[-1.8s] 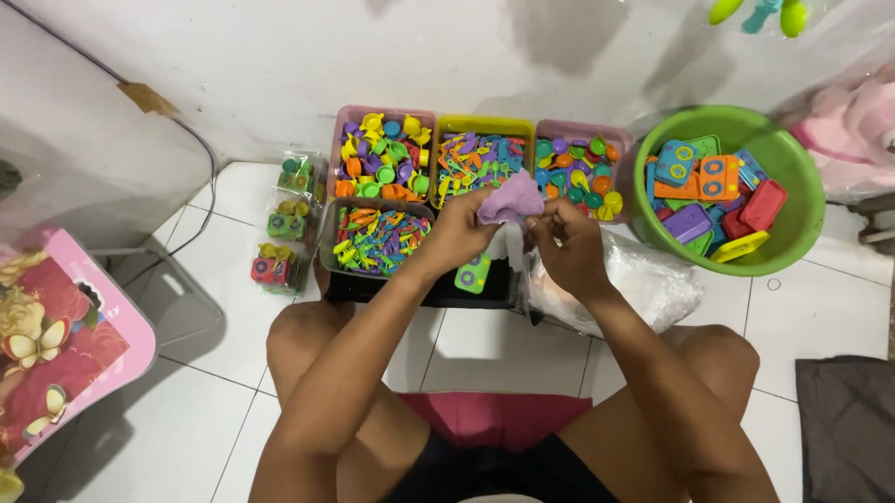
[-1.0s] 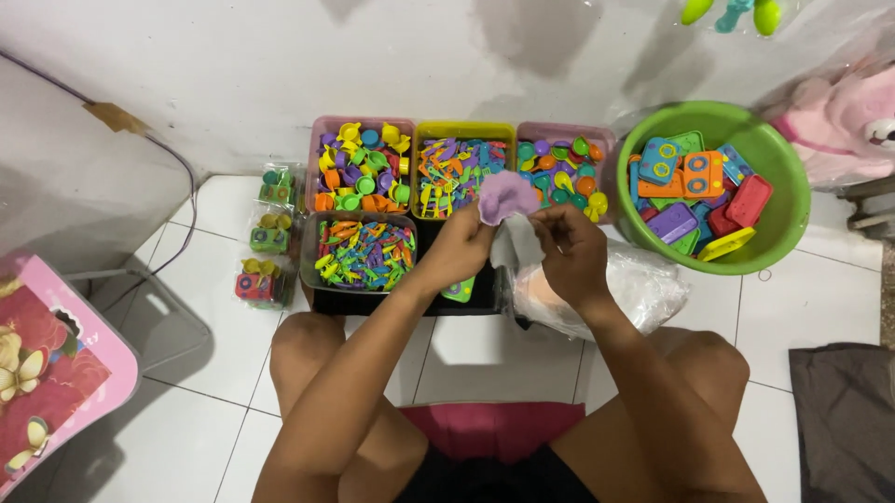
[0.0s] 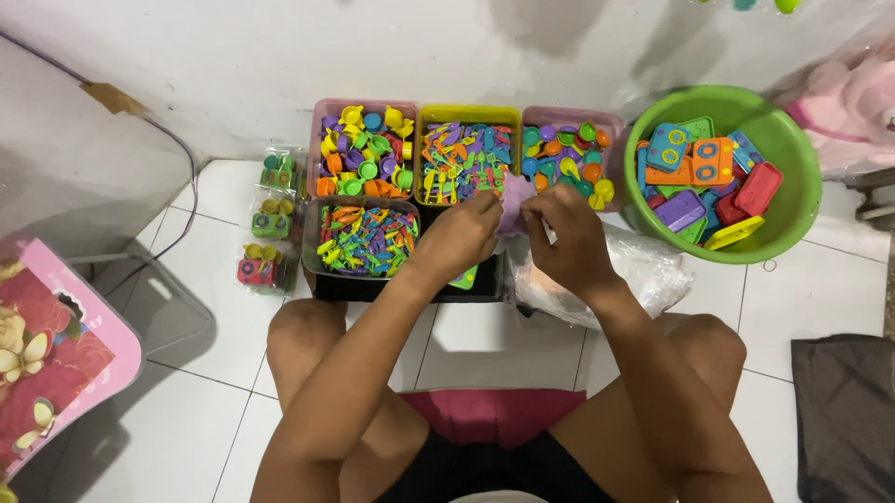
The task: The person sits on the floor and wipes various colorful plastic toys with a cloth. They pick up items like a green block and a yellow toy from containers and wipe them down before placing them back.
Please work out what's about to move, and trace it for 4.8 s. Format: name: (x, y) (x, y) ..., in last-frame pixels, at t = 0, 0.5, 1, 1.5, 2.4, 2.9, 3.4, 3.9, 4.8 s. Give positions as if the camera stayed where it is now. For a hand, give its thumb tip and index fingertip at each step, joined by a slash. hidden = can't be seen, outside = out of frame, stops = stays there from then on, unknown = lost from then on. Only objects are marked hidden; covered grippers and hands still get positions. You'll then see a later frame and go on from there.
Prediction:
purple and white cloth: (515, 204) (497, 177) (496, 190) (508, 194) (526, 230) (421, 149) (379, 131) (374, 135) (494, 205)
teal toy frying pan: (506, 182) (505, 180) (503, 178) (509, 184) (569, 180) (453, 258) (426, 269) (426, 269) hidden
left hand: (489, 222)/(505, 212) (489, 188)/(499, 180) (500, 202)/(500, 189) (510, 211)/(510, 196) (533, 236)/(543, 222) (385, 164)/(392, 150) (358, 145)/(363, 131) (353, 140)/(361, 131) (501, 196)/(493, 184)
right hand: (528, 206)/(520, 206) (516, 217)/(513, 219) (525, 211)/(525, 215) (513, 213)/(515, 223) (588, 167)/(591, 168) (461, 254)/(466, 252) (464, 198)/(468, 201) (478, 174)/(476, 169) (520, 205)/(513, 204)

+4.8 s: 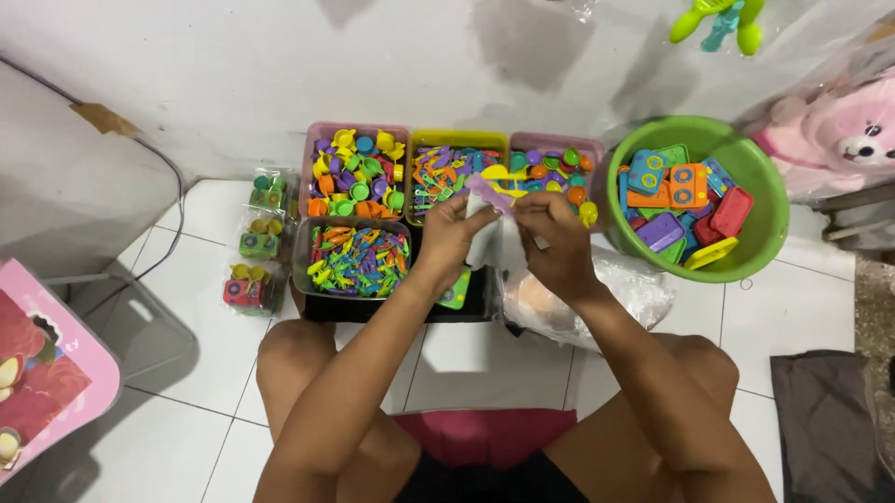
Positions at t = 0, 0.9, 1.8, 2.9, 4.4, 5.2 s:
yellow toy cutlery set: (503, 182) (505, 184) (521, 189) (521, 195) (518, 204) (516, 207)
left hand: (498, 210)/(490, 199) (507, 218)/(497, 198) (476, 198)/(488, 196) (509, 220)/(500, 205) (493, 220)/(498, 210) (480, 222)/(497, 205)
right hand: (517, 218)/(511, 217) (519, 224)/(519, 213) (541, 199)/(541, 195) (525, 217)/(525, 216) stops

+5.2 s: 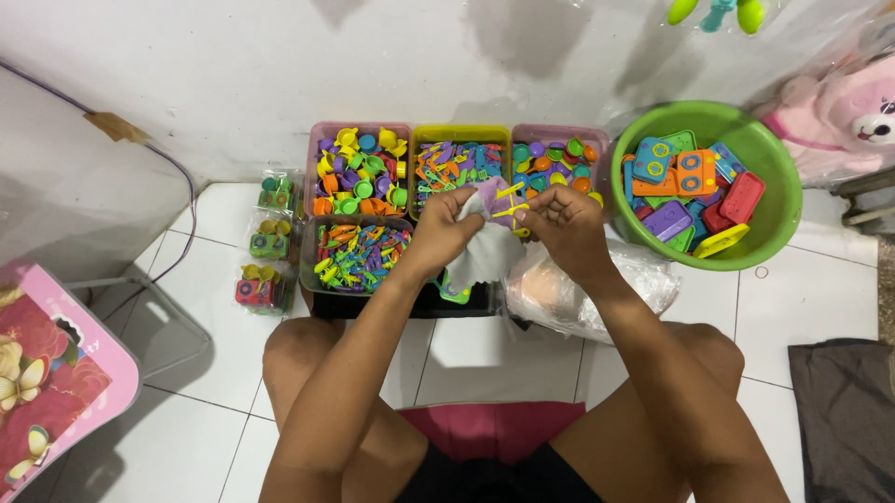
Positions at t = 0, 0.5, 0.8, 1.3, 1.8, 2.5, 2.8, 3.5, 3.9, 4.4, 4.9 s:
purple and white cloth: (487, 235) (488, 229) (486, 230) (491, 235) (488, 232) (491, 207) (500, 217) (487, 233) (494, 229) (493, 221) (497, 232)
yellow toy cutlery set: (513, 205) (513, 202) (517, 212) (521, 220) (524, 217) (520, 223) (521, 220) (503, 207) (517, 217) stops
left hand: (478, 222)/(494, 204) (494, 210)/(493, 215) (498, 217)/(497, 223) (506, 214)/(494, 220) (503, 207)/(489, 215) (505, 205)/(473, 197) (525, 233)/(509, 191) (476, 208)/(484, 195) (489, 234)/(496, 205) (487, 221)/(490, 197) (473, 229)/(496, 196)
right hand: (517, 216)/(524, 208) (516, 221)/(519, 214) (520, 207)/(521, 202) (519, 212)/(520, 211) (528, 204)/(529, 205) (525, 201)/(527, 202) (531, 195)/(535, 200) (500, 227)/(503, 217) (504, 219)/(511, 196) (517, 208)/(536, 190) (528, 203)/(544, 188)

